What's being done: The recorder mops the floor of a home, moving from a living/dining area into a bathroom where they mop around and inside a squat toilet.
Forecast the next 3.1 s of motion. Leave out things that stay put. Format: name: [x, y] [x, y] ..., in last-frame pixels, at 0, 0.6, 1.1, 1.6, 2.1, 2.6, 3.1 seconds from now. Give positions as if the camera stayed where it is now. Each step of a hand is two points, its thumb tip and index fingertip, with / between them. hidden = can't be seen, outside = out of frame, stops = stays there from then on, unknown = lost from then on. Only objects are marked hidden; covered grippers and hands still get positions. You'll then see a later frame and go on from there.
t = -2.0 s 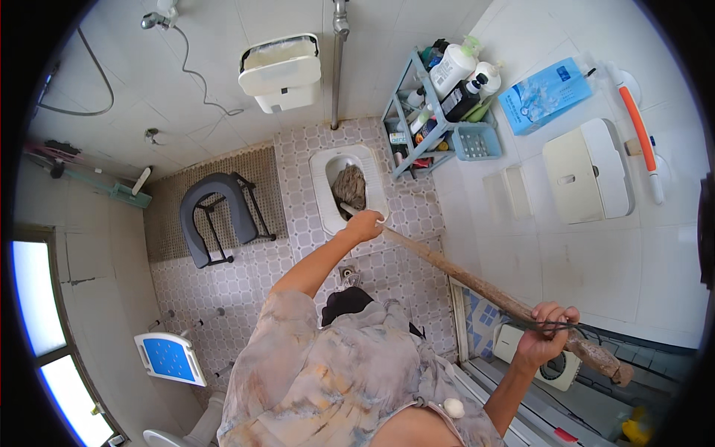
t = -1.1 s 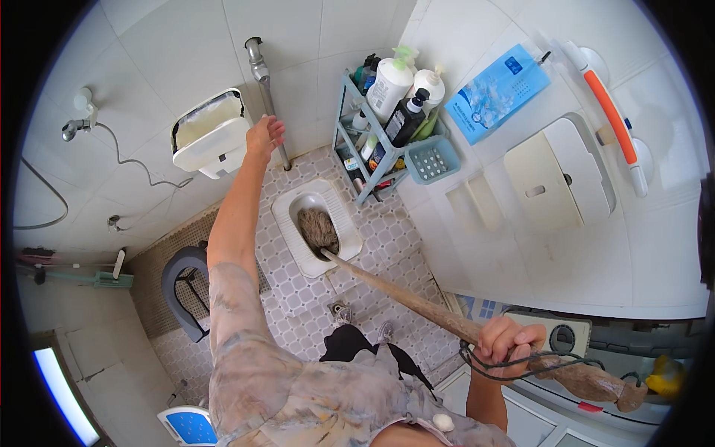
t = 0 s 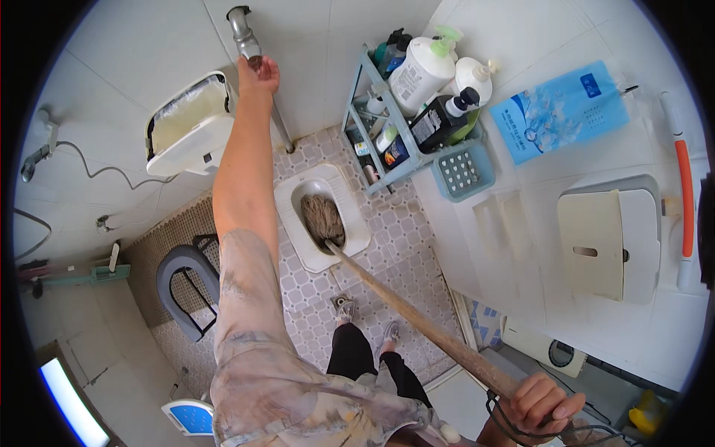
wooden-handled string mop: [425, 324] [435, 337] [439, 360] [465, 377] [449, 382] [437, 384] [440, 353]
left hand: [238, 58]/[256, 60] [313, 127]/[315, 129] [410, 333]/[413, 310] [429, 326]/[426, 322] [433, 346]/[427, 341] [429, 372]/[430, 366] [463, 379]/[463, 374]
right hand: [562, 422]/[559, 409] [564, 424]/[560, 409] [546, 430]/[542, 423] outside/[616, 442] outside outside outside

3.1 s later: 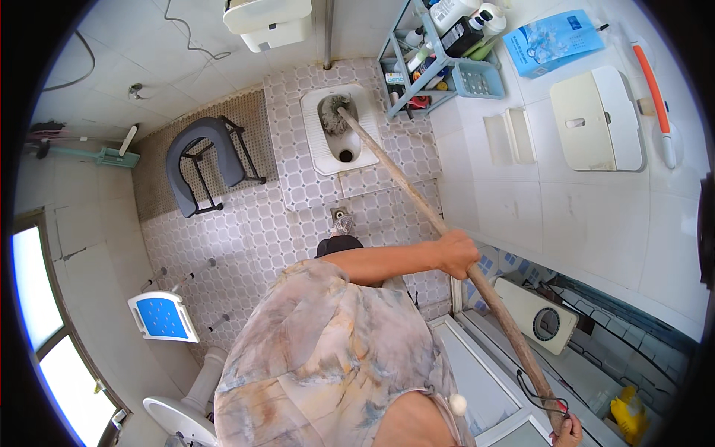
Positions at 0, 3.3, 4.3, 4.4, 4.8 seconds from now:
wooden-handled string mop: [441, 227] [429, 182] [415, 222] [424, 225] [420, 242]
left hand: [461, 267]/[461, 262] [469, 215]/[464, 212] [439, 262]/[437, 250] [450, 275]/[449, 263] [437, 301]/[440, 290]

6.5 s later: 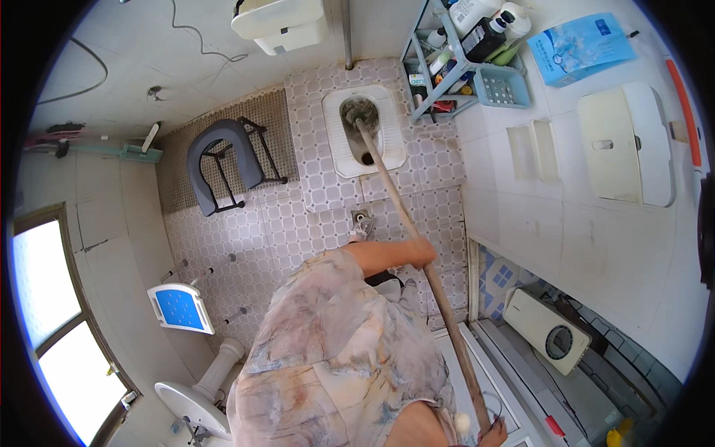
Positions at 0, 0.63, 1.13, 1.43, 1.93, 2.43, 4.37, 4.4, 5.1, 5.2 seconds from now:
wooden-handled string mop: [416, 237] [409, 225] [405, 218] [403, 211] [401, 207] [409, 215] [238, 163] [263, 167] [326, 222] [334, 225]
left hand: [417, 264]/[419, 261] [423, 282]/[427, 273] [423, 303]/[428, 296] [414, 253]/[418, 248] [433, 237]/[435, 227] [427, 257]/[426, 250] [252, 134]/[262, 141] [241, 153]/[252, 158] [277, 282]/[289, 279] [288, 286]/[300, 282]
right hand: [501, 418]/[493, 416] [519, 435]/[518, 430] [510, 410]/[505, 410] [494, 393]/[490, 394] [503, 398]/[519, 381] [502, 415]/[503, 406] [438, 293]/[436, 282] [434, 291]/[432, 280] [324, 205]/[326, 221] [331, 206]/[334, 217]

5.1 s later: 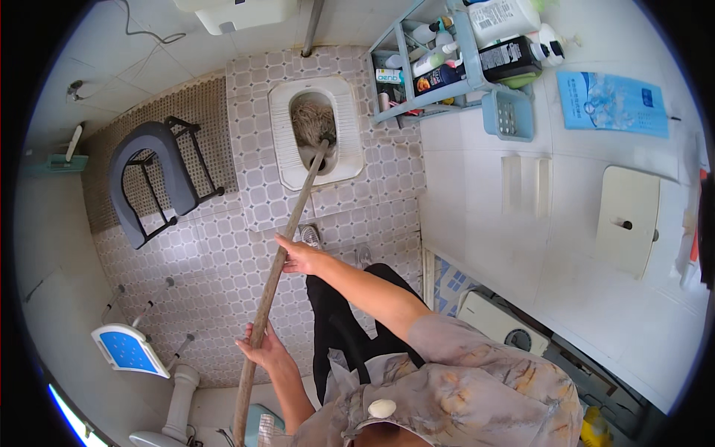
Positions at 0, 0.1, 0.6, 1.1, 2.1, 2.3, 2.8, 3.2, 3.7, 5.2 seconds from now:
wooden-handled string mop: [279, 259] [289, 261] [328, 261] [341, 259] [330, 247] [323, 245] [329, 236] [327, 237] [340, 261] [322, 229]
left hand: [234, 341]/[247, 337] [249, 346]/[261, 340] [347, 381]/[324, 376] [357, 377]/[347, 381] [344, 378]/[337, 384] [340, 367]/[350, 378] [350, 349]/[355, 365] [350, 358]/[340, 365] [351, 399]/[335, 395] [354, 350]/[351, 354]
right hand: [275, 237]/[276, 252] [282, 233]/[285, 244] [322, 244]/[321, 251] [331, 214]/[334, 223] [322, 212]/[322, 225] [316, 210]/[319, 224] [318, 192]/[321, 209] [318, 192]/[321, 206] [328, 232]/[334, 238] [310, 203]/[314, 209]

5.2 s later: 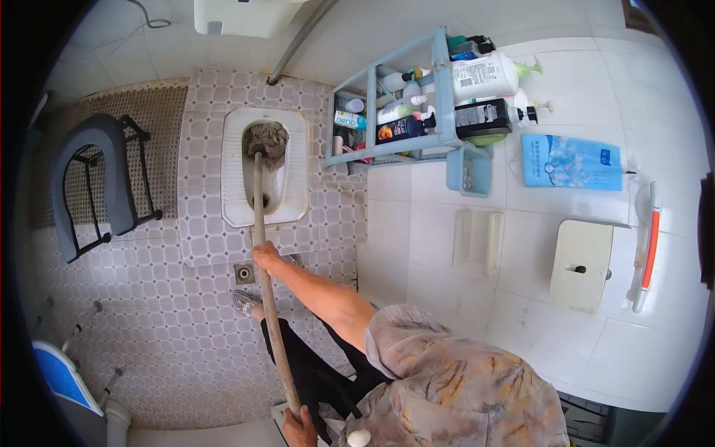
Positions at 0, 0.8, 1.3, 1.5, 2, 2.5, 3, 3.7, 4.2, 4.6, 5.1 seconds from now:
wooden-handled string mop: [264, 277] [265, 294] [272, 271] [271, 267] [281, 291] [286, 314] [268, 305] [275, 276] [273, 297] [283, 306] [267, 301]
left hand: [306, 406]/[302, 410] [283, 437]/[265, 436] [290, 376]/[299, 391] [295, 373]/[301, 388] [312, 397]/[310, 410] [303, 440]/outside [295, 415]/[299, 429] [303, 371]/[308, 389] [294, 429]/[279, 423] [301, 438]/[285, 436] [303, 409]/[309, 419]
right hand: [250, 247]/[253, 253] [253, 276]/[256, 285] [259, 236]/[269, 229] [258, 234]/[271, 230] [266, 249]/[270, 252] [273, 295]/[278, 295] [260, 265]/[260, 279] [264, 234]/[267, 245] [262, 272]/[266, 276] [270, 296]/[275, 298] [256, 274]/[269, 268]

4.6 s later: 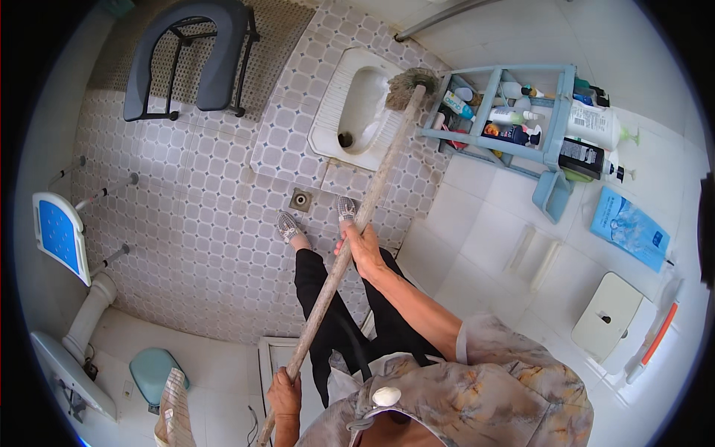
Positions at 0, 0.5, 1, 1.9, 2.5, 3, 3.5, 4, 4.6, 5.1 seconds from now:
wooden-handled string mop: [351, 240] [335, 230] [345, 227] [343, 241] [352, 229] [370, 251] [344, 222] [331, 216] [364, 234] [358, 226]
left hand: [297, 376]/[283, 368] [326, 346]/[325, 359] [344, 337]/[343, 353] [341, 329]/[345, 343] [356, 338]/[345, 342] [333, 429]/[338, 421] [336, 333]/[341, 327] [326, 295]/[313, 287] [329, 391]/[341, 369] [333, 374]/[345, 358]
right hand: [346, 225]/[348, 229] [328, 202]/[341, 202] [337, 199]/[348, 200] [335, 212]/[337, 216] [346, 187]/[348, 194] [375, 210]/[371, 222] [345, 181]/[347, 192] [335, 172]/[343, 181] [369, 186]/[370, 194] [375, 178]/[361, 190]

